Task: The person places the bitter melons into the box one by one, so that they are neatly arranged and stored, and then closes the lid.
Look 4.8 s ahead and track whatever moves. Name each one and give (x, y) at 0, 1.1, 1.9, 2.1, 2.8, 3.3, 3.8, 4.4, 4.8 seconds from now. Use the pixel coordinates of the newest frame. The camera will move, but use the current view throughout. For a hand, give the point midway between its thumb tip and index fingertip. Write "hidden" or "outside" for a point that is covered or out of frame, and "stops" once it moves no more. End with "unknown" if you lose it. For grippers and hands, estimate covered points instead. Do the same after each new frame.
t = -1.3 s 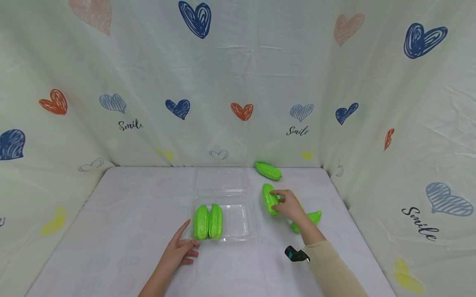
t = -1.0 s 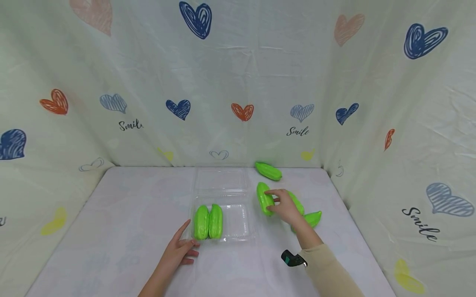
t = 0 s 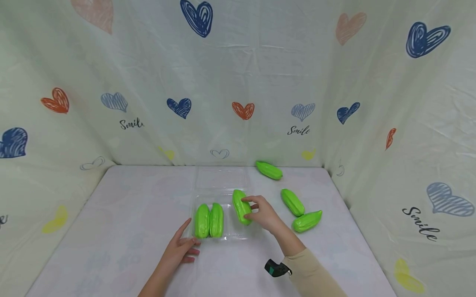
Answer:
green bitter melon: (242, 206) (233, 215) stops
right hand: (240, 211) (230, 218) (228, 219) (228, 220) (227, 221) (226, 222) (226, 222) (232, 219) (239, 214)

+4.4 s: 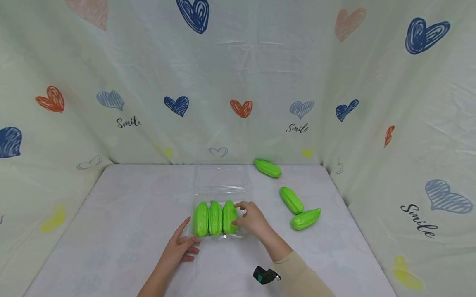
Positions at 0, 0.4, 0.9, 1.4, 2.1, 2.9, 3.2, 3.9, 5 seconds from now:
right hand: (230, 218) (238, 213) (254, 208) (271, 207) (290, 211) (303, 215) stops

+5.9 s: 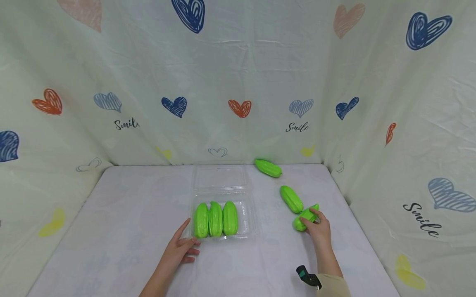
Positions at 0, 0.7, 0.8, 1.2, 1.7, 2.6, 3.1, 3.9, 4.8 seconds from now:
green bitter melon: (306, 218) (304, 213) (301, 212) (283, 211) (265, 210) (247, 212) (246, 213) stops
right hand: (306, 216) (305, 214) (302, 214) (283, 212) (263, 212) (242, 215) (239, 216) stops

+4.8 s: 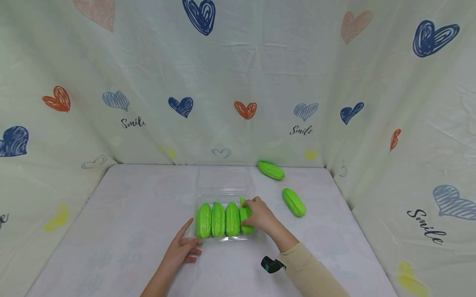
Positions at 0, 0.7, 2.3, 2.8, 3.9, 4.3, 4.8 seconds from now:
right hand: (239, 219) (244, 213) (288, 197) (292, 201) (294, 204) (293, 203) (286, 200)

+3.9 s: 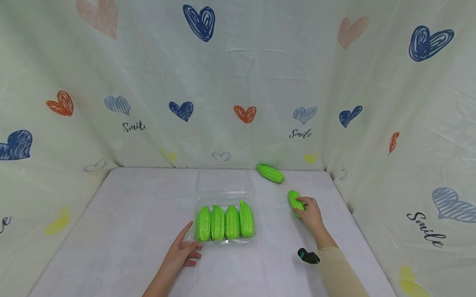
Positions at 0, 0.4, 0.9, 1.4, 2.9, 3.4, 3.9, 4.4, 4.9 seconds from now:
green bitter melon: (296, 205) (293, 204) (286, 199) (275, 198) (240, 210) (235, 211) (232, 211) (231, 212) (229, 214)
right hand: (294, 206) (293, 206) (286, 202) (274, 202) (237, 213) (230, 213) (226, 214) (224, 216) (221, 221)

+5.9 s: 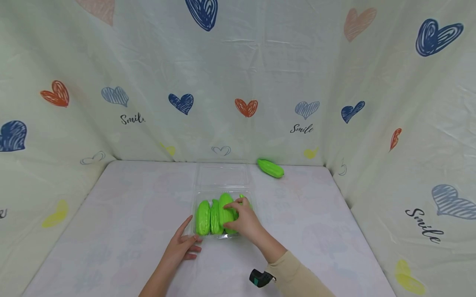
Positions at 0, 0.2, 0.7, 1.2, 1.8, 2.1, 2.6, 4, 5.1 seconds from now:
right hand: (221, 219) (225, 215) (241, 198) (255, 185) (264, 177) (266, 175) (267, 172) (269, 171) (264, 172)

